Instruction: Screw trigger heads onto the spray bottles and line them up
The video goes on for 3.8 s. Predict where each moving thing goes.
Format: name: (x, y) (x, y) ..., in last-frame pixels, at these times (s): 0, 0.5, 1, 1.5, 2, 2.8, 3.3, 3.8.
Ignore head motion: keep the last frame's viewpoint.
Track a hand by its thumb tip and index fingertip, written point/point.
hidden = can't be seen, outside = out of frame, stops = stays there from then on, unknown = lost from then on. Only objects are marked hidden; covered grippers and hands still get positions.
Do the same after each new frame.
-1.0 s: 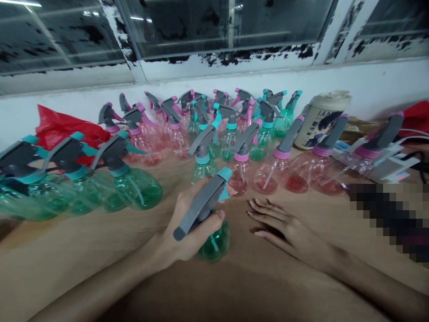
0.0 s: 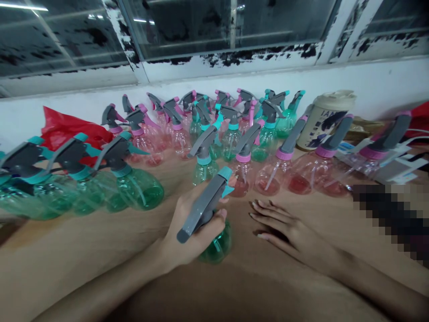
green spray bottle with grey and teal trigger head: (210, 219) (209, 220) (208, 221) (210, 220) (224, 219) (247, 217) (248, 217) hidden
left hand: (220, 213)/(229, 203) (220, 211)/(221, 207) (219, 214)/(221, 208) (220, 214)/(225, 199) unknown

